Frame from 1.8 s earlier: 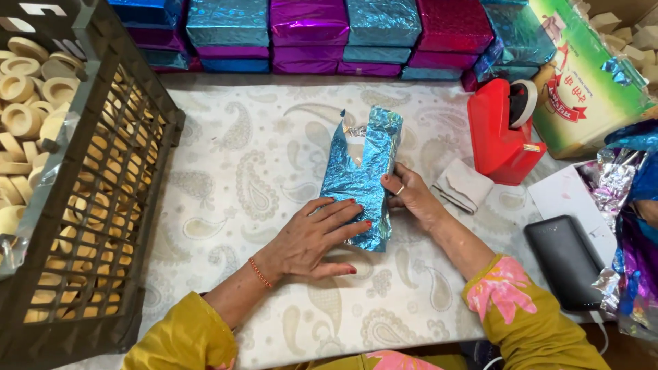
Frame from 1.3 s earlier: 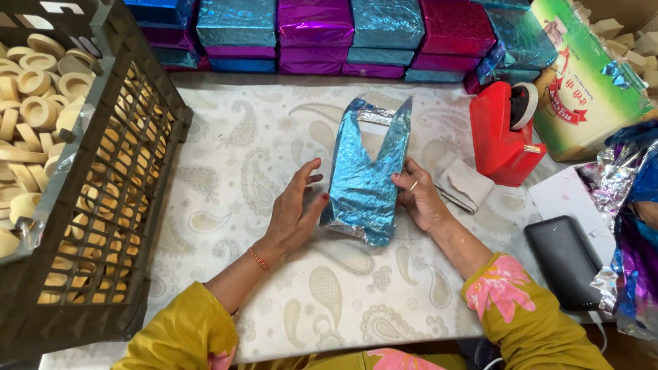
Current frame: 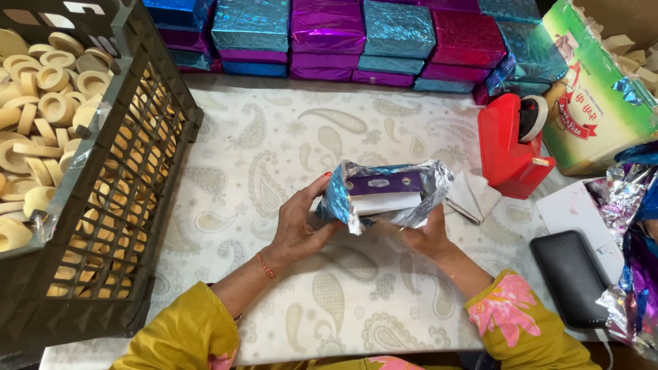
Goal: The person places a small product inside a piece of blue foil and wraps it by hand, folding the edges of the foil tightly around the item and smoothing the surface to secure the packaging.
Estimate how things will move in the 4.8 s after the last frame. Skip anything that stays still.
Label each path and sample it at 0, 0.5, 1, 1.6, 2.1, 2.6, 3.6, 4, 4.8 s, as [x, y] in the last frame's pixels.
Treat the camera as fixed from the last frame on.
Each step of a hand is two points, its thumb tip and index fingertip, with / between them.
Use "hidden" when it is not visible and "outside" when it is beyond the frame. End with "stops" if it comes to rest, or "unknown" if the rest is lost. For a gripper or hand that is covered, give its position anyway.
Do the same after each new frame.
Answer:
small box wrapped in blue foil: [382, 197] [364, 210] [368, 205] [366, 217] [366, 217] [370, 215] [372, 191] [368, 202] [376, 202]
left hand: [339, 223]/[329, 174] [349, 238]/[331, 184] [328, 226]/[313, 202] [336, 237]/[337, 210] [340, 243]/[343, 208] [339, 239]/[334, 206] [325, 195]/[325, 176] [359, 204]/[324, 166] [333, 183]/[335, 187]
right hand: [390, 221]/[405, 186] [385, 229]/[384, 203] [382, 227]/[403, 192] [382, 237]/[408, 208] [382, 242]/[405, 209] [371, 238]/[390, 189] [383, 204]/[407, 183] [376, 214]/[402, 192] [381, 209]/[406, 189]

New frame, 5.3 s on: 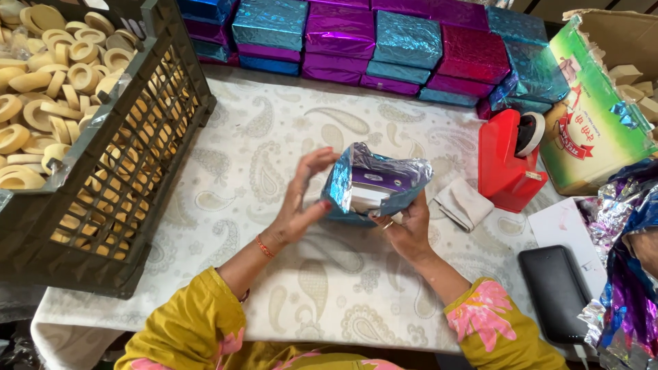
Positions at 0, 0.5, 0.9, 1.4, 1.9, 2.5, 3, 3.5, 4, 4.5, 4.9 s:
small box wrapped in blue foil: [374, 187] [376, 189] [373, 193] [374, 199] [373, 199] [375, 201] [370, 198] [368, 200] [369, 204] stops
left hand: [328, 207]/[330, 148] [351, 211]/[332, 162] [354, 214]/[325, 182] [358, 233]/[334, 164] [351, 217]/[330, 168] [353, 217]/[340, 203] [350, 217]/[350, 201] [349, 219]/[358, 199] [342, 221]/[362, 204] [353, 211]/[348, 174] [350, 216]/[356, 202]
right hand: [371, 213]/[392, 181] [378, 212]/[394, 177] [379, 215]/[394, 178] [378, 217]/[389, 192] [380, 217]/[389, 192] [383, 217]/[415, 195] [383, 220]/[396, 195] [399, 226]/[383, 197] [385, 214]/[378, 204] [385, 208]/[395, 182] [382, 211]/[387, 198]

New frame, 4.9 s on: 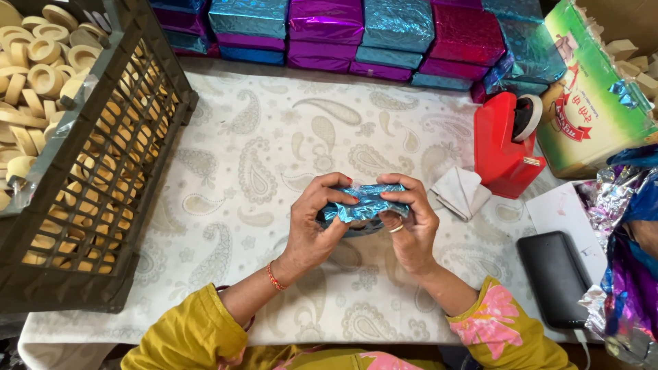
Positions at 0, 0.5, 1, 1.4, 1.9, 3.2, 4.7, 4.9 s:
left hand: [345, 216]/[351, 202] [347, 212]/[347, 200] [343, 208]/[345, 205] [343, 214]/[355, 195] [336, 214]/[354, 203] [341, 212]/[355, 204] [352, 211]/[345, 203] [352, 204]/[345, 191]
right hand: [379, 210]/[383, 196] [374, 210]/[383, 199] [375, 211]/[384, 204] [377, 208]/[383, 206] [386, 218]/[400, 174] [380, 209]/[388, 195] [383, 205]/[383, 201] [383, 205]/[383, 201]

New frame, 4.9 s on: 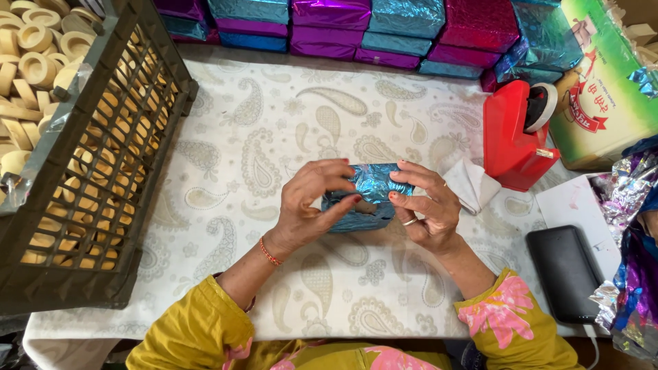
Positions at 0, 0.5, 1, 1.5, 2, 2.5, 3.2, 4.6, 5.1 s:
left hand: [358, 199]/[351, 186] [356, 200]/[348, 161] [353, 199]/[345, 165] [354, 204]/[371, 194] [356, 203]/[363, 196] [355, 200]/[353, 179] [347, 212]/[355, 181] [351, 211]/[351, 198] [353, 215]/[363, 201]
right hand: [389, 200]/[389, 196] [425, 203]/[414, 172] [390, 200]/[396, 158] [388, 200]/[395, 160] [387, 200]/[395, 160] [385, 201]/[393, 162] [387, 201]/[396, 163] [395, 205]/[409, 190] [397, 213]/[411, 201]

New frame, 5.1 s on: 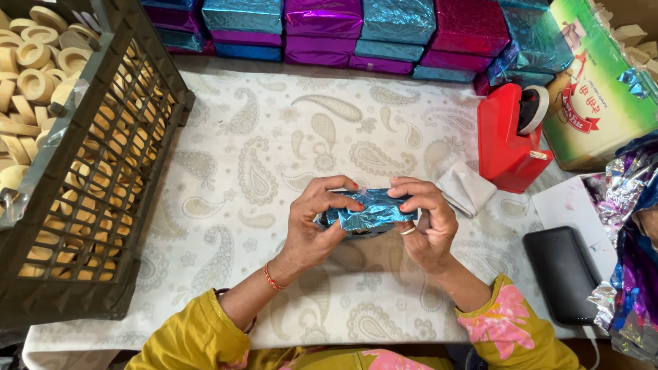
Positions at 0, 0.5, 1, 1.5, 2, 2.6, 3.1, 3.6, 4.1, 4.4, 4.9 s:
left hand: [348, 221]/[357, 207] [334, 215]/[354, 212] [350, 216]/[355, 190] [347, 204]/[348, 196] [354, 204]/[350, 197] [358, 220]/[351, 202] [347, 210]/[356, 200] [370, 229]/[355, 206] [356, 215]/[368, 208] [361, 214]/[365, 207] [363, 214]/[364, 206]
right hand: [391, 218]/[405, 206] [402, 217]/[397, 211] [391, 212]/[391, 191] [389, 201]/[391, 196] [384, 210]/[388, 196] [379, 211]/[389, 204] [385, 208]/[385, 203] [374, 209]/[388, 206] [378, 210]/[388, 210] [392, 219]/[393, 216] [397, 207]/[394, 205]

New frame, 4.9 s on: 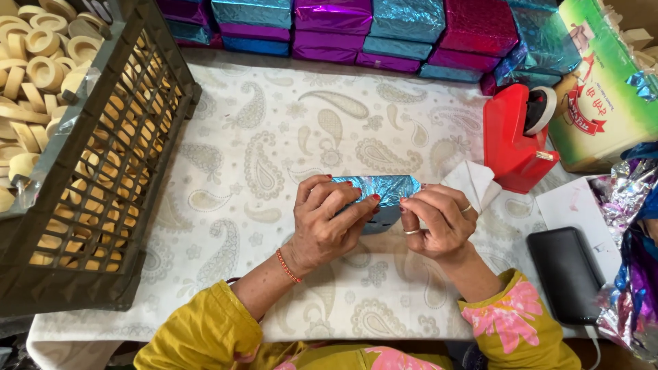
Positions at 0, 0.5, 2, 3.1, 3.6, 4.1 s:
right hand: [407, 202]/[405, 201] [414, 200]/[414, 185] [390, 204]/[397, 198] [488, 155]/[487, 152] [551, 145]/[556, 148] [539, 147]/[537, 149]

